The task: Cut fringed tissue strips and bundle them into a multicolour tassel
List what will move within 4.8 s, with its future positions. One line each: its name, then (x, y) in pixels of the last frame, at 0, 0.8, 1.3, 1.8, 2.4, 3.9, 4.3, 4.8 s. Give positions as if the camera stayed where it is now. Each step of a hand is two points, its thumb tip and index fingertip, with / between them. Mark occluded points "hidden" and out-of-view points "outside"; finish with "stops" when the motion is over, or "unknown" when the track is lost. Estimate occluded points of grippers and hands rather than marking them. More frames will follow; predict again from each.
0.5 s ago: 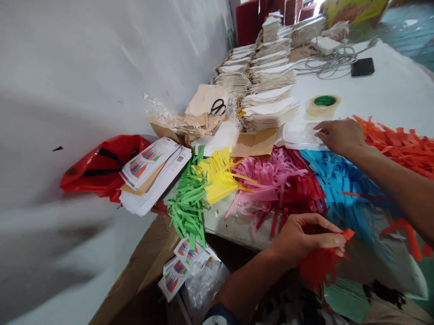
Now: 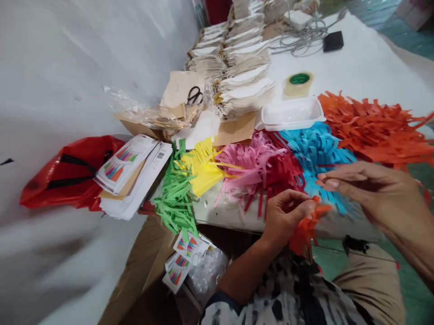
orange fringed tissue tassel: (305, 227) (327, 222) (327, 222) (331, 225) (350, 233) outside outside outside
left hand: (318, 204)/(312, 205) (348, 218)/(348, 219) (348, 216)/(346, 217) (358, 227)/(346, 217) (378, 238)/(359, 224) (382, 164)/(382, 160) (382, 151)/(380, 152) (372, 148)/(374, 134)
right hand: (326, 184)/(328, 176) (348, 216)/(352, 207) (350, 218)/(352, 209) (361, 225)/(353, 213) (377, 232)/(374, 223) outside outside (399, 146)/(401, 148)

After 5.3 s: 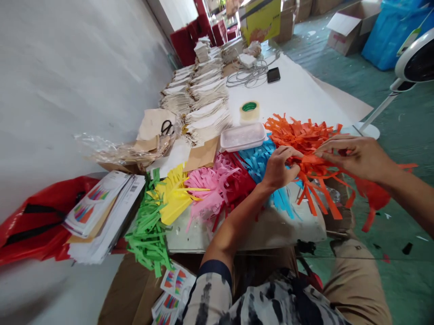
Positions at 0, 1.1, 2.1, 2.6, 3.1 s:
orange fringed tissue sheet: (311, 164) (310, 167) (313, 163) (330, 165) (371, 170)
left hand: (294, 163)/(303, 157) (300, 165)/(304, 162) (300, 161)/(302, 160) (298, 148)/(299, 150) (348, 198)/(339, 179)

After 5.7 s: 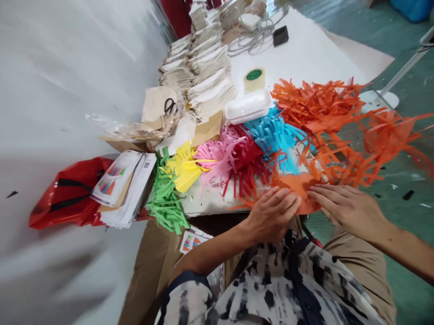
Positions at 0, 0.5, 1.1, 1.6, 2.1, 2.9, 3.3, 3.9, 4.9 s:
orange fringed tissue sheet: (302, 191) (300, 183) (298, 188) (298, 189) (306, 183) (292, 188) (306, 185) (299, 184) (297, 186)
left hand: (288, 218)/(300, 199) (285, 188)/(282, 189) (286, 190)/(280, 188) (284, 185)/(278, 185) (302, 205)/(307, 189) (272, 200)/(270, 199) (298, 198)/(297, 195) (285, 185)/(280, 187) (273, 193)/(281, 191)
right hand: (321, 203)/(307, 194) (318, 192)/(316, 191) (313, 189)/(320, 189) (311, 186)/(321, 190) (311, 184)/(320, 187) (326, 203)/(314, 192) unknown

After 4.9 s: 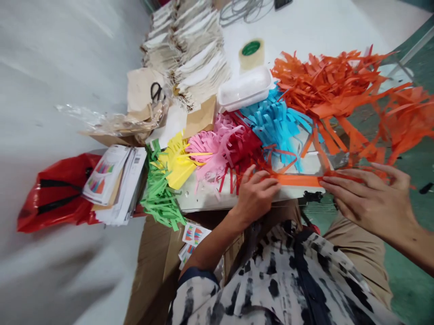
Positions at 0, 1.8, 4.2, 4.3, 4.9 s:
orange fringed tissue sheet: (300, 181) (299, 178) (288, 206) (287, 213) (270, 202)
left hand: (273, 188)/(281, 187) (276, 179)/(280, 180) (304, 202)/(300, 193) (304, 197)/(298, 189) (274, 176)/(271, 177)
right hand: (335, 191)/(319, 181) (330, 186)/(319, 181) (312, 186)/(310, 182) (306, 184)/(305, 182) (275, 170)/(277, 173)

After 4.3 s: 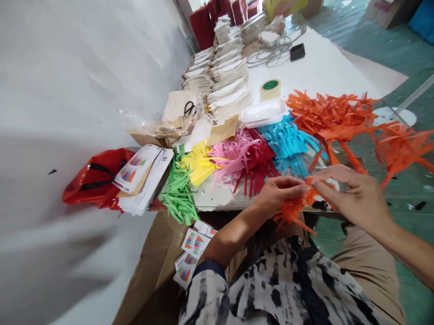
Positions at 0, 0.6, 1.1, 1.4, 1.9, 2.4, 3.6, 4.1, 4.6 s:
orange fringed tissue sheet: (296, 206) (283, 195) (257, 180) (257, 179) (259, 184) (275, 179) (336, 201) (378, 202) (403, 141)
left hand: (310, 188)/(305, 188) (287, 172)/(284, 176) (256, 153)/(254, 152) (255, 152)/(257, 154) (262, 155)/(263, 157) (288, 169)/(288, 170) (362, 199)/(354, 211) (388, 209)/(373, 210) (367, 136)/(385, 130)
right hand: (312, 182)/(312, 183) (288, 169)/(289, 174) (260, 120)/(262, 124) (262, 118)/(267, 118) (265, 134)/(269, 136) (295, 168)/(291, 169) (372, 197)/(362, 199) unknown

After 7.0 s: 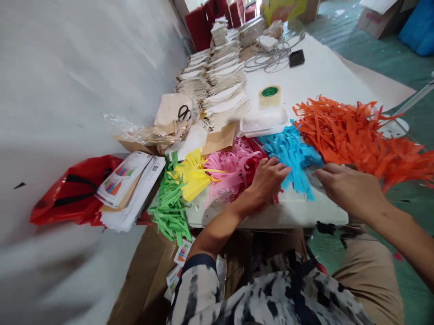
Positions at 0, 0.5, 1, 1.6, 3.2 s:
blue fringed tissue sheet: (295, 161) (295, 161) (295, 161) (288, 160) (340, 256)
left hand: (284, 173)/(288, 173) (267, 136)/(273, 120) (264, 181)/(268, 183) (269, 171)/(274, 169) (345, 262)/(324, 251)
right hand: (327, 179)/(323, 182) (302, 172)/(298, 169) unknown

